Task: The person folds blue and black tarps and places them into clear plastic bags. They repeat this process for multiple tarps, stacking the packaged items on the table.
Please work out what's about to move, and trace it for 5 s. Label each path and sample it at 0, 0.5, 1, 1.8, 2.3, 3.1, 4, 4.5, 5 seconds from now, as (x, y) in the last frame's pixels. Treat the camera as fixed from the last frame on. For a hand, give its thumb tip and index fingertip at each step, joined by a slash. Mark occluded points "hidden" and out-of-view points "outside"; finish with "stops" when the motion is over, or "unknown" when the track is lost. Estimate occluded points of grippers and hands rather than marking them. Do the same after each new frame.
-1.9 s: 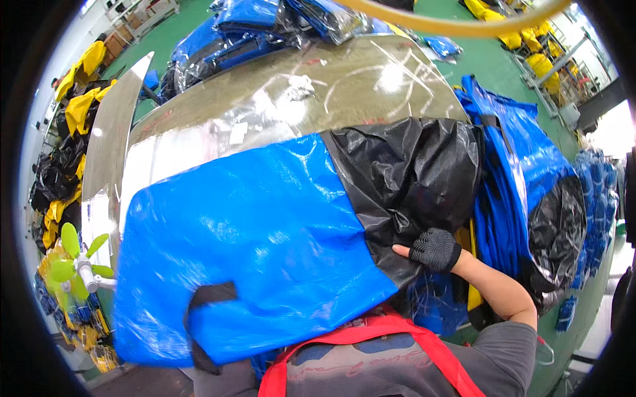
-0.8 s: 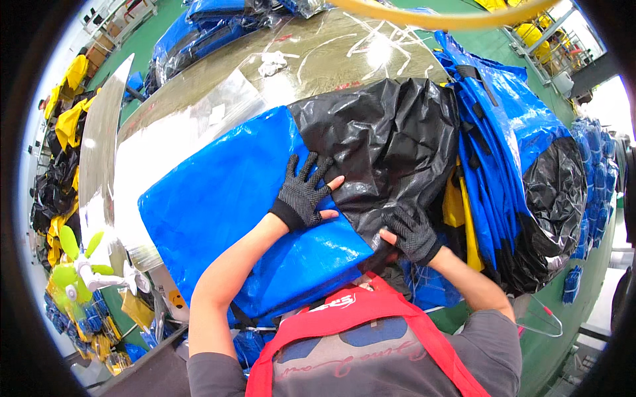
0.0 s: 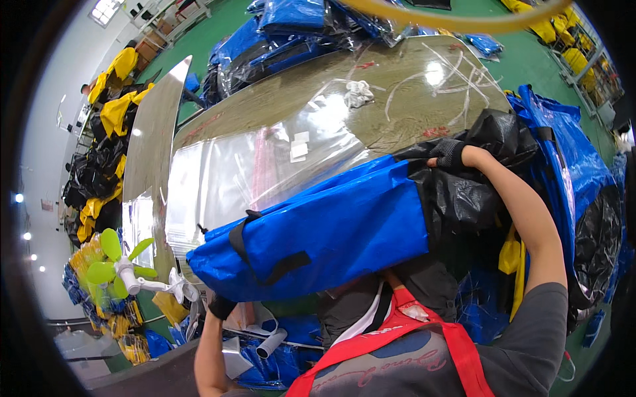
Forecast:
blue and black tarp: (363, 218) (367, 215) (376, 208) (378, 200) (325, 220) (367, 207) (364, 200) (451, 203) (446, 206)
left hand: (239, 281)/(234, 267) (252, 243)/(228, 233) (369, 220)/(353, 185) (427, 199)/(412, 162) (261, 231)/(243, 206) (412, 183)/(377, 154) (309, 215)/(307, 212) (451, 231)/(448, 194) (357, 100)/(352, 93)
right hand: (428, 163)/(431, 164) (418, 170)/(420, 168) (473, 177)/(477, 164) (463, 184)/(469, 170) (368, 238)/(357, 209) (326, 244)/(324, 219) (388, 263)/(395, 218) (478, 230)/(470, 211) (473, 238)/(466, 223)

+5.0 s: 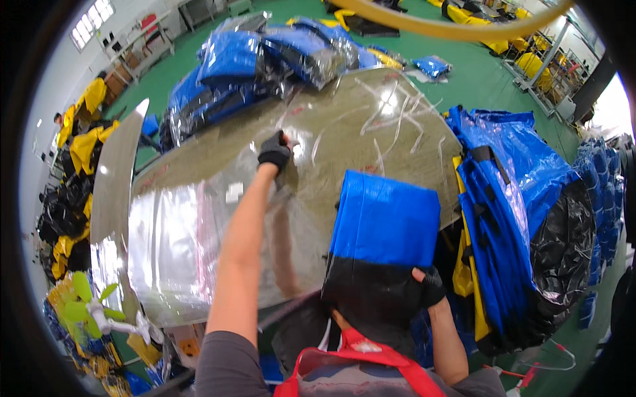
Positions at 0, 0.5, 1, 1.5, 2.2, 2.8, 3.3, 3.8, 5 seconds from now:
blue and black tarp: (383, 243) (372, 301) (376, 308) (372, 309) (311, 323) (317, 323) (307, 325) (326, 327) (328, 331)
clear plastic bag: (278, 233) (252, 253) (253, 264) (261, 265) (241, 281) (245, 269) (251, 274) (277, 281) (304, 325)
left hand: (290, 147)/(285, 140) (284, 280)/(286, 261) (287, 276)/(285, 253) (280, 268)/(276, 242) (269, 301)/(276, 282) (276, 310)/(264, 284) (255, 318)/(248, 294) (279, 329)/(283, 315) (275, 361)/(283, 328)
right hand: (414, 272)/(407, 257) (418, 320)/(409, 300) (420, 326)/(413, 304) (418, 327)/(410, 306) (364, 296)/(369, 264) (350, 269)/(348, 263) (356, 278)/(355, 284) (362, 316)/(371, 308) (372, 356)/(371, 326)

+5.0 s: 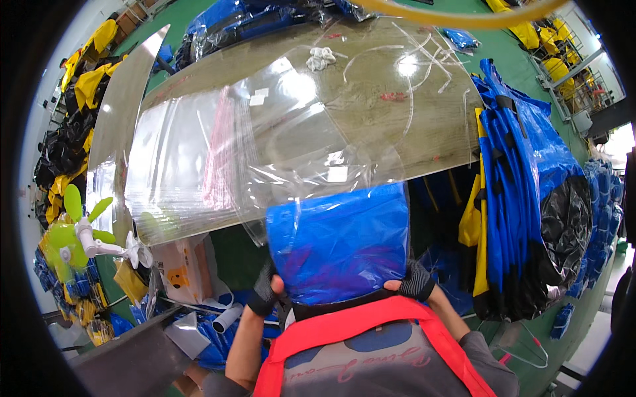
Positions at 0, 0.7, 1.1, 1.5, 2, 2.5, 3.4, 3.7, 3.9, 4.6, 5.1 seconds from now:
blue and black tarp: (340, 250) (355, 246) (353, 245) (344, 245) (342, 181) (336, 169) (474, 289) (337, 241) (336, 206) (334, 206) (334, 199)
clear plastic bag: (333, 218) (352, 223) (349, 233) (342, 236) (329, 167) (336, 169) (481, 266) (330, 211) (332, 188) (329, 191) (331, 183)
thin adhesive backing strip: hidden hidden hidden hidden hidden hidden hidden (301, 106) (303, 107) (266, 125) (438, 43)
left hand: (281, 279)/(290, 245) (322, 263)/(316, 231) (319, 262)/(313, 231) (313, 268)/(302, 238) (322, 250)/(324, 221) (351, 218)/(345, 142) (62, 263)/(115, 250) (219, 130)/(244, 140) (240, 124)/(256, 127) (249, 122)/(265, 125) (241, 117)/(256, 124)
right hand: (383, 284)/(381, 254) (405, 229)/(397, 224) (398, 227)/(390, 220) (390, 243)/(383, 231) (415, 226)/(415, 176) (366, 233)/(390, 171) (603, 176)/(575, 159) (387, 95)/(384, 99) (362, 91)/(365, 96) (263, 124)/(263, 118) (390, 22)/(398, 19)

